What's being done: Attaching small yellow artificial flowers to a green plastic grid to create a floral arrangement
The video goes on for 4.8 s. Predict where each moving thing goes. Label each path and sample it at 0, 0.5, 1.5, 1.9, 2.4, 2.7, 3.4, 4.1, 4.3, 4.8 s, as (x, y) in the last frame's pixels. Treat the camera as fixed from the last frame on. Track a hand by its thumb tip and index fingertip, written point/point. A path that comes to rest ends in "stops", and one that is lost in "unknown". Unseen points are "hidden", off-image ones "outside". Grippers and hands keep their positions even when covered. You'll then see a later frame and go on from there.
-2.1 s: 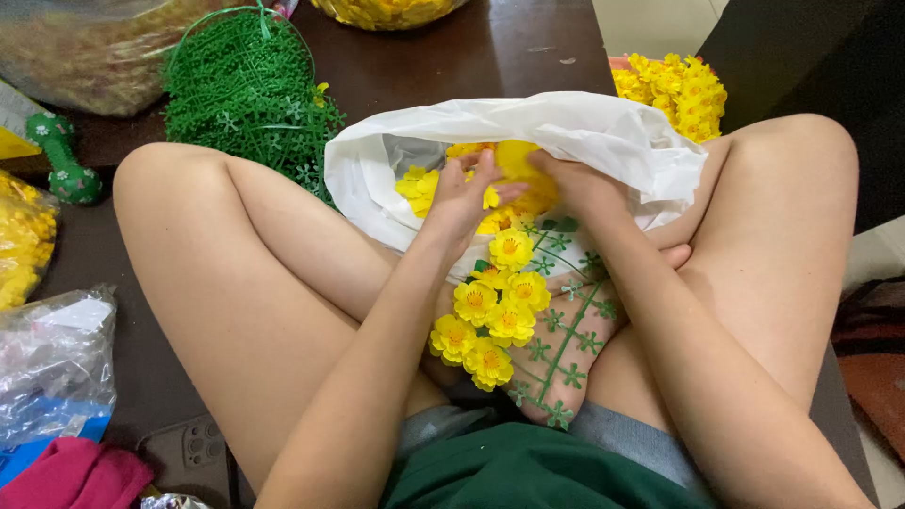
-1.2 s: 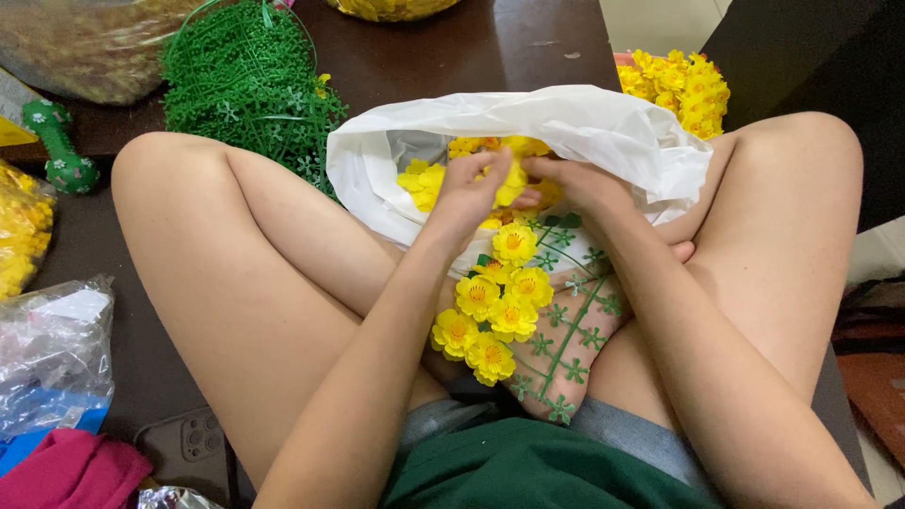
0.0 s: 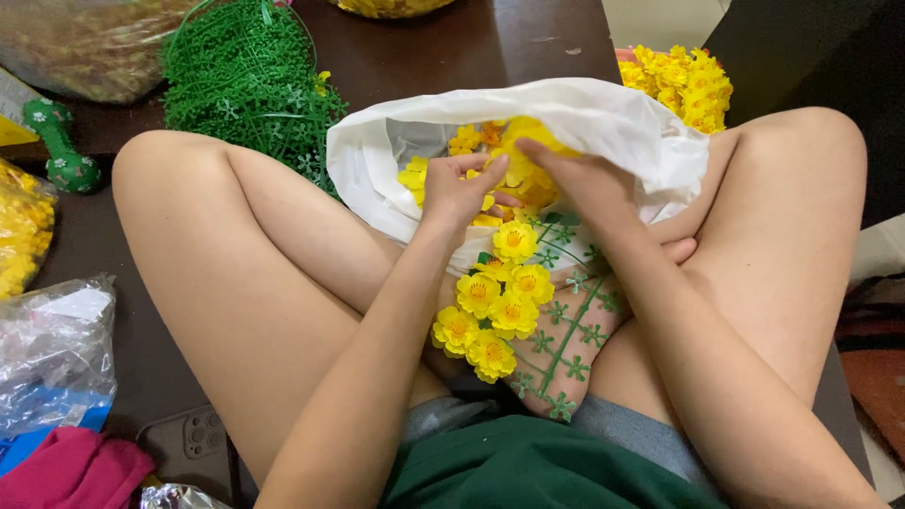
clump of yellow fabric petals: (532, 158) (535, 160) (525, 156) (531, 178) (535, 166) (512, 171) (503, 158) (511, 171) (521, 167) (532, 161)
left hand: (511, 154)/(503, 156) (481, 144)/(485, 144) (499, 155)/(493, 157) (506, 153)/(508, 172) (493, 160)/(497, 171) (473, 159)/(461, 158) (491, 147)/(482, 144) (501, 155)/(507, 145) (484, 150)/(496, 138) (516, 178)/(512, 171)
right hand: (514, 142)/(549, 138) (508, 143)/(539, 130) (484, 151)/(528, 158) (492, 160)/(501, 151) (530, 117)/(565, 128) (500, 152)/(513, 142) (484, 180)/(503, 158) (497, 162)/(524, 151) (488, 148)/(518, 147) (523, 166)/(548, 153)

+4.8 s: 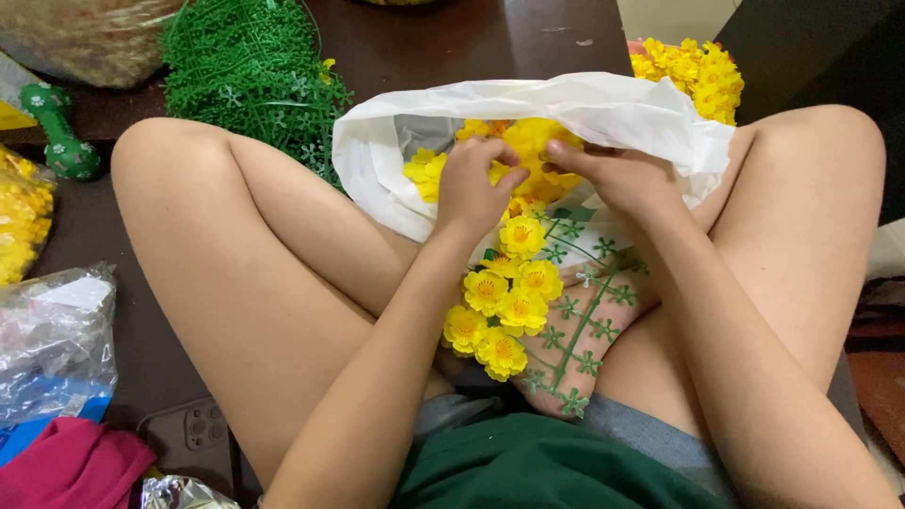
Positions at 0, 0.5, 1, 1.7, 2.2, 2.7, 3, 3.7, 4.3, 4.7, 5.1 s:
green plastic grid with yellow flowers: (533, 308) (533, 308) (533, 308) (534, 305) (502, 268) (512, 265) (526, 255) (536, 250) (531, 250) stops
small yellow artificial flower: (515, 173) (518, 192) (530, 178) (591, 142) (566, 145) (514, 216) (522, 205) (530, 198) stops
left hand: (523, 170)/(518, 162) (517, 171)/(508, 161) (520, 176)/(521, 165) (554, 259)/(534, 213) (493, 203)/(479, 199) (495, 210)/(485, 193) (508, 214)/(504, 187) (525, 197)/(521, 178) (510, 197)/(510, 172) stops
right hand: (531, 158)/(556, 144) (515, 201)/(528, 178) (518, 194)/(539, 160) (568, 138)/(599, 127) (559, 157)/(573, 128) (515, 226)/(531, 211) (525, 204)/(536, 187) (537, 197)/(545, 183) (536, 199)/(542, 186) (529, 201)/(538, 190) (528, 199)/(538, 191)

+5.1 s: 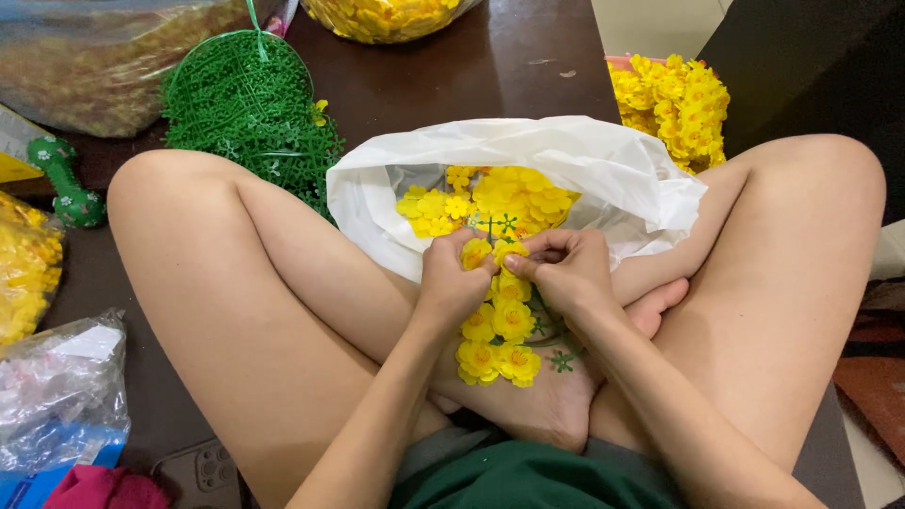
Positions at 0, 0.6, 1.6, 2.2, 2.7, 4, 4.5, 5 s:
green plastic grid with yellow flowers: (511, 304) (519, 305) (533, 376) (534, 383) (529, 369) stops
small yellow artificial flower: (509, 254) (516, 253) hidden hidden (492, 323) stops
left hand: (489, 256)/(489, 237) (498, 253)/(495, 241) (519, 321)/(523, 318) (526, 350)/(536, 342) (432, 213)/(432, 213) (456, 186)/(458, 181) (480, 209)/(481, 204) (494, 215)/(499, 210)
right hand: (508, 260)/(518, 250) (515, 262)/(528, 252) (516, 251)/(523, 246) (456, 262)/(448, 262) (493, 251)/(493, 231) (499, 221)/(502, 203) (491, 224)/(499, 214) (492, 229)/(506, 215)

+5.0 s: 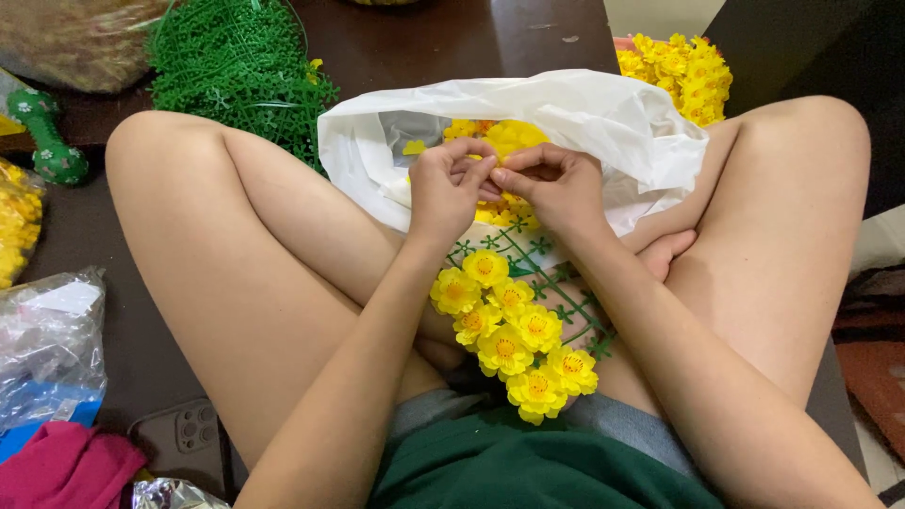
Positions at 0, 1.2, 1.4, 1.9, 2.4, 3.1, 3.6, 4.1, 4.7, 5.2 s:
small yellow artificial flower: hidden hidden hidden (448, 166) (479, 165) (490, 165) (498, 169) (490, 160) (482, 171) (495, 174)
left hand: (492, 159)/(498, 154) (418, 177)/(413, 178) (420, 182)/(411, 178) (428, 180)/(419, 179) (471, 164)/(457, 155) (487, 165)/(484, 157) (496, 169)/(495, 158) (466, 162)/(475, 170) (468, 164)/(455, 140) (490, 156)/(485, 154)
right hand: (490, 176)/(505, 163) (485, 190)/(497, 167) (480, 192)/(486, 171) (486, 189)/(492, 167) (490, 182)/(496, 166) (497, 177)/(509, 163) (502, 174)/(511, 168) (517, 171)/(537, 148) (494, 182)/(507, 152) (497, 185)/(507, 170)

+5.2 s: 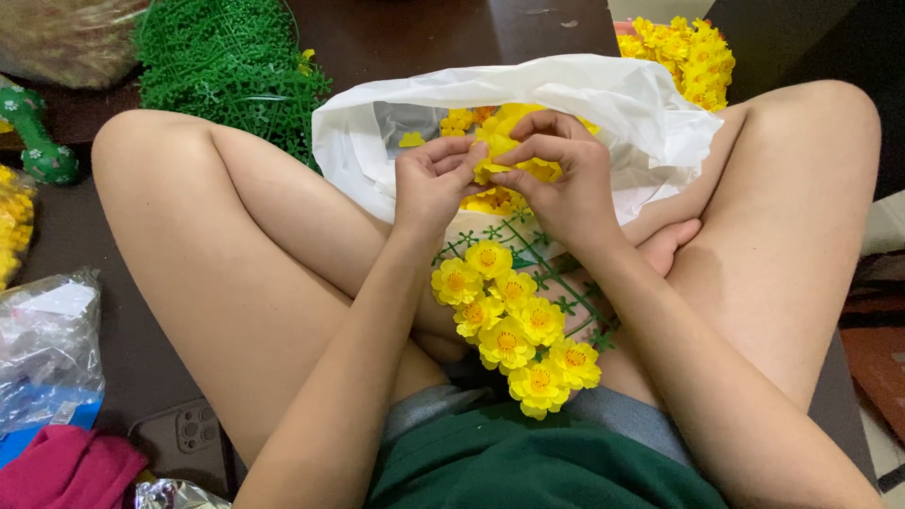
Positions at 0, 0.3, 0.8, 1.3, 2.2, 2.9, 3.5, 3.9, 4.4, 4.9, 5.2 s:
green plastic grid with yellow flowers: (527, 310) (527, 310) (527, 310) (526, 309) (526, 283) (521, 284) (522, 279) (516, 265) (515, 268) (519, 276) (532, 299)
small yellow artificial flower: (491, 161) (497, 162) (507, 160) (493, 161) (487, 192) (485, 201) (495, 198) (481, 194) (480, 187) (486, 189) (491, 209)
left hand: (485, 143)/(480, 142) (494, 145)/(490, 141) (495, 149)/(497, 145) (463, 231)/(463, 227) (468, 202)/(476, 185) (465, 205)/(475, 187) (473, 198)/(485, 181) (471, 177)/(466, 167) (469, 180)/(479, 171) (476, 191)/(486, 176) (471, 217)/(484, 198)
right hand: (493, 172)/(503, 156) (495, 169)/(507, 156) (498, 162)/(520, 144) (485, 170)/(493, 147) (494, 200)/(505, 189) (491, 207)/(501, 197) (497, 204)/(507, 191) (481, 205)/(488, 194) (483, 194)/(494, 187) (493, 194)/(502, 185) (488, 219)/(501, 199)

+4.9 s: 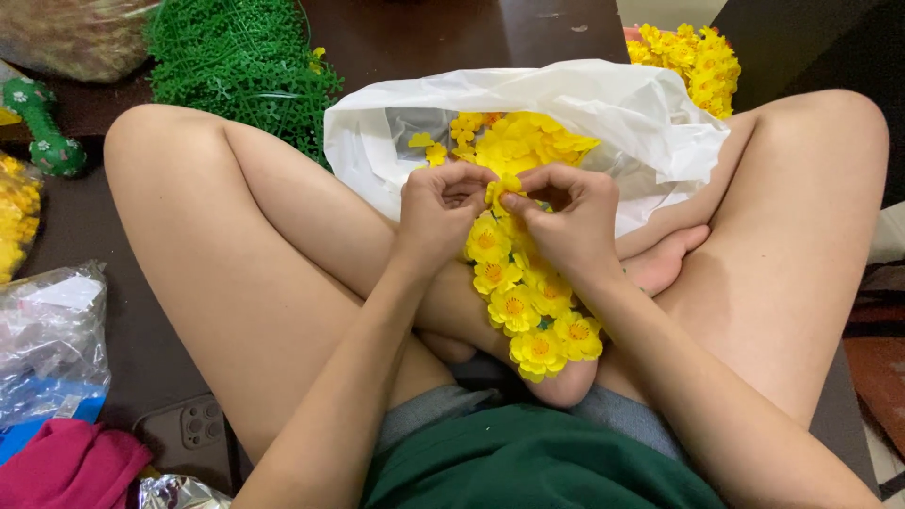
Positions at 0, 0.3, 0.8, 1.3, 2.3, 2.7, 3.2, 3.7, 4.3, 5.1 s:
green plastic grid with yellow flowers: (532, 279) (543, 302) (541, 314) stops
small yellow artificial flower: (503, 192) (506, 212) (493, 239) stops
left hand: (487, 194)/(498, 179) (481, 220)/(494, 201) (424, 187)/(427, 178) (422, 151)/(424, 133) (447, 152)/(439, 165) (445, 136)/(443, 134) (467, 158)/(449, 139) (472, 151)/(468, 143) (486, 158)/(488, 149) (491, 151)/(490, 137)
right hand: (506, 197)/(515, 189) (500, 222)/(513, 203) (451, 171)/(439, 171) (465, 139)/(474, 139) (472, 144)/(473, 155) (470, 150)/(472, 142) (487, 168)/(493, 156) (498, 149)/(504, 155) (484, 161)/(491, 162) (535, 127)/(523, 144)

